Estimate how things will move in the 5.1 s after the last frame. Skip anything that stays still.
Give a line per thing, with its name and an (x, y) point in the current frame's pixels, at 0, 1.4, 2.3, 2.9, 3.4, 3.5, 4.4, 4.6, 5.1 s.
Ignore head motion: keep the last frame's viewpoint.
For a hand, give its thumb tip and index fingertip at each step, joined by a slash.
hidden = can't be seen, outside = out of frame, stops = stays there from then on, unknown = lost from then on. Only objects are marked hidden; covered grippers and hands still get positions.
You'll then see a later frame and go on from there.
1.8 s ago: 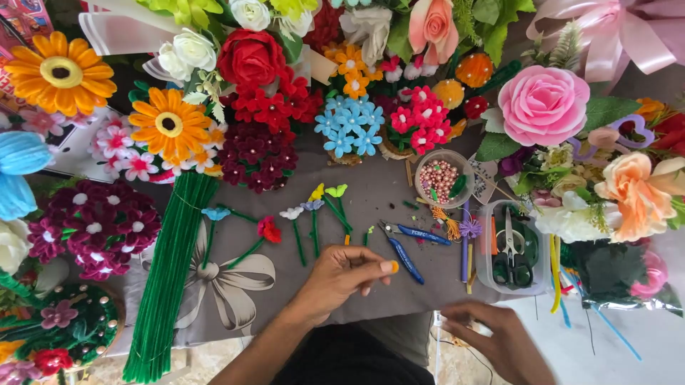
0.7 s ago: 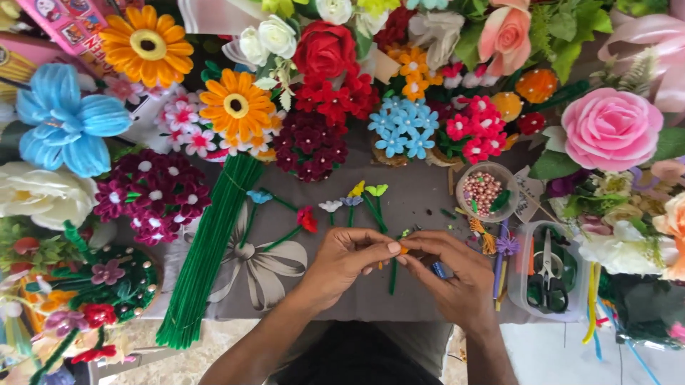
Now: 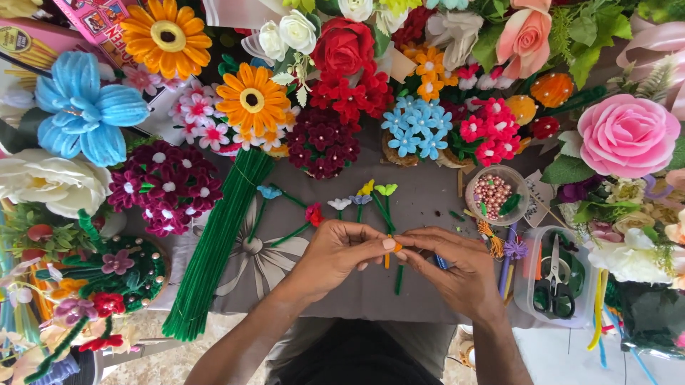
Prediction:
small orange pipe cleaner coil: (397, 247) (389, 248) (330, 260) (315, 252) (307, 251) (304, 251) (272, 213) (266, 206) (266, 206)
left hand: (394, 243)/(395, 248) (384, 251)/(382, 253) (328, 258)/(335, 263) (313, 254)/(315, 254) (309, 254)/(310, 253) (308, 251)/(309, 250) (268, 216)/(269, 220) (263, 217)/(261, 209) (314, 213)/(309, 199)
right hand: (399, 260)/(396, 240) (390, 258)/(384, 243) (340, 266)/(328, 254) (323, 251)/(318, 248) (313, 249)/(312, 251) (313, 249)/(310, 253) (393, 280)/(389, 273) stops

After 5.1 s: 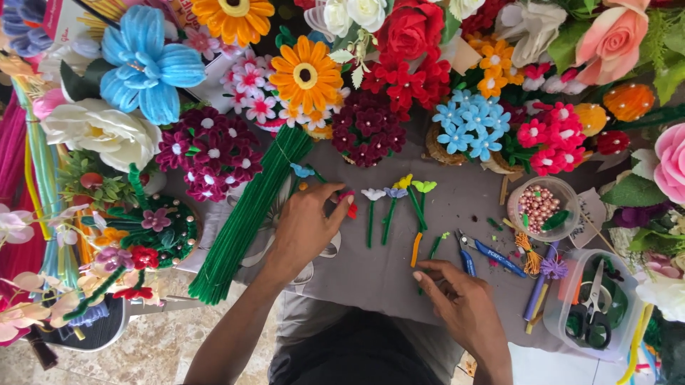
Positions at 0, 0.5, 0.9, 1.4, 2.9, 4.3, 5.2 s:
short orange pipe cleaner: (415, 249) (415, 249) (415, 249) (415, 249) (436, 258) (432, 257) (435, 265)
red pipe cleaner flower with green stem: (351, 211) (351, 211) (354, 218) (365, 230) (402, 237) (431, 244) (436, 250)
left hand: (351, 199)/(346, 185) (348, 202)/(345, 196) (343, 207)/(342, 193) (357, 241)/(366, 231) (398, 241)/(401, 232) (431, 256)/(436, 242) (443, 256)/(444, 243)
right hand: (418, 277)/(414, 269) (385, 274)/(389, 260) (351, 228)/(357, 219) (369, 247)/(370, 235) (437, 268)/(440, 268) (437, 271)/(436, 265) (455, 286)/(454, 283)

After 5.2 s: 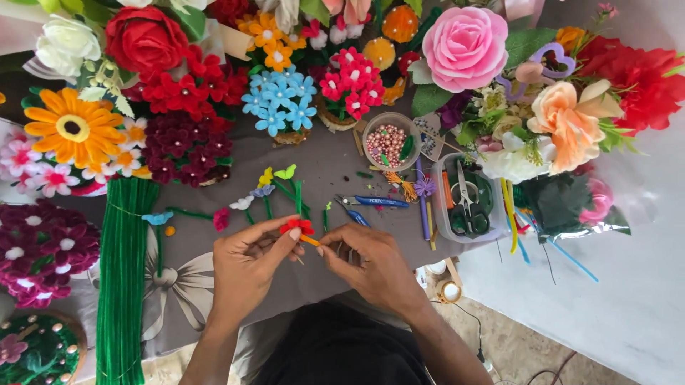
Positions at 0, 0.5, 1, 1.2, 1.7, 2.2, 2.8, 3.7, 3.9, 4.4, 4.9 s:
short orange pipe cleaner: (309, 241) (395, 217) (492, 200) (479, 199) stops
red pipe cleaner flower with green stem: (298, 228) (290, 230) (291, 237) (289, 240) (303, 240) (313, 238) (325, 240) (322, 220) (319, 219) (307, 220) (299, 224)
yellow pipe cleaner: (511, 216) (511, 216) (511, 216) (511, 216) (512, 210) (517, 212) (527, 217) (357, 241) (357, 242) (354, 241) (349, 248)
left hand: (297, 232)/(300, 218) (292, 234)/(293, 221) (292, 240)/(295, 227) (290, 242)/(294, 230) (305, 242)/(309, 228) (313, 242)/(318, 230) (325, 245)/(330, 230) (319, 231)/(324, 211) (317, 231)/(321, 209) (306, 230)/(312, 210) (301, 236)/(303, 212)
right hand: (321, 252)/(322, 249) (405, 240)/(406, 232) (498, 215)/(500, 214) (516, 221)/(524, 219) (512, 238)/(522, 238) (532, 238)/(534, 235) (549, 247)/(552, 247) (395, 272)/(398, 273) (393, 273)/(396, 276) (388, 271)/(391, 272) (379, 275)/(383, 275)

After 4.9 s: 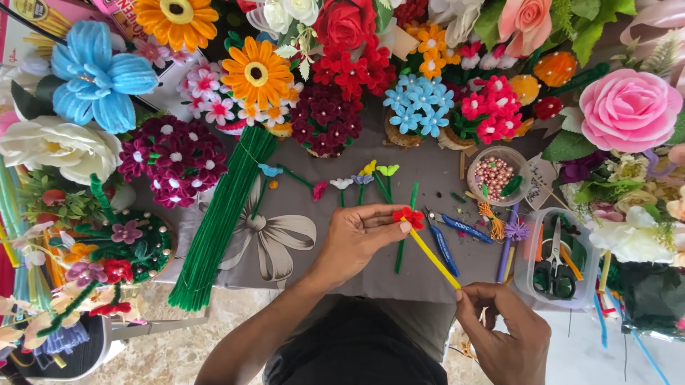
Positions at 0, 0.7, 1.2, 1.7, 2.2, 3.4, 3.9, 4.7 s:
red pipe cleaner flower with green stem: (409, 218) (401, 227) (330, 235) (312, 240) hidden (311, 218) stops
yellow pipe cleaner: (435, 259) (418, 266) (396, 275) (412, 245) (381, 223) (401, 231) (375, 254) (366, 254)
left hand: (409, 229)/(411, 210) (403, 236)/(406, 217) (332, 238)/(336, 221) (313, 239)/(323, 233) (355, 224)/(356, 201) (387, 239)/(391, 237) (400, 229)/(405, 226) (394, 222)/(403, 209)
right hand: (461, 295)/(465, 296) (423, 282)/(425, 274) (397, 282)/(395, 279) (408, 243)/(407, 250) (381, 228)/(381, 231) (414, 236)/(407, 230) (418, 219)/(412, 213) (414, 212)/(411, 209)

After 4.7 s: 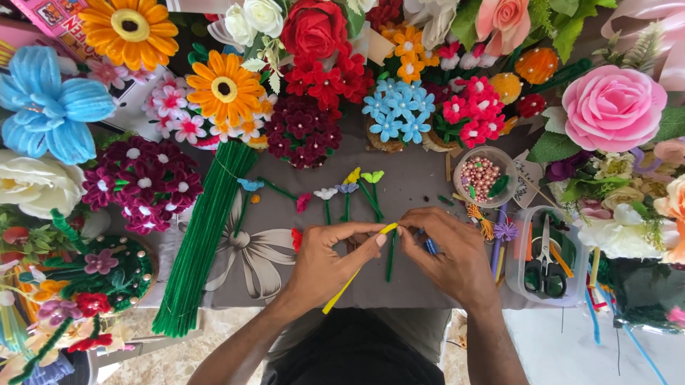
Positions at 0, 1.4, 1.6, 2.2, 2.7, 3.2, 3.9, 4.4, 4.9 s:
yellow pipe cleaner: (352, 276) (353, 248) (353, 250) (389, 260) (383, 236) (384, 241) (346, 258) (339, 259) (355, 255)
left hand: (380, 240)/(388, 226) (380, 241)/(391, 238) (381, 246)/(390, 245) (389, 236)/(391, 233) (377, 242)/(380, 241) (376, 245)/(381, 244) (375, 227)/(376, 223) stops
right hand: (399, 228)/(396, 226) (401, 237)/(397, 239) (402, 243)/(399, 245) (398, 226)/(396, 228) (395, 238)/(392, 241) (391, 242)/(392, 247) (396, 219)/(392, 217) (387, 227)/(380, 229) (388, 217)/(382, 219)

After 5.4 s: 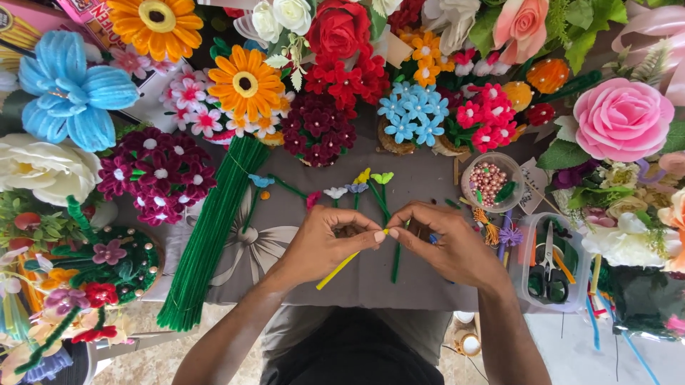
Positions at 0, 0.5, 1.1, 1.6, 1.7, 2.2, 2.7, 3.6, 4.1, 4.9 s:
yellow pipe cleaner: (347, 261) (387, 255) (347, 254) (387, 251) (375, 253) (347, 260) (356, 262) (365, 260) (359, 260) (370, 259)
left hand: (385, 236)/(385, 236) (388, 229)/(388, 224) (382, 231)/(382, 231) (385, 227)/(386, 222) (388, 224)/(387, 220) (381, 233)/(380, 234) (375, 234)/(376, 232) (386, 232)/(385, 228) (387, 233)/(385, 231) (385, 231)/(390, 233)
right hand: (393, 227)/(386, 230) (397, 217)/(391, 219) (392, 227)/(385, 226) (397, 214)/(389, 218) (396, 214)/(391, 213) (392, 227)/(383, 226) (386, 226)/(378, 230) (393, 227)/(386, 226) (395, 227)/(390, 231) (430, 263)/(459, 232)

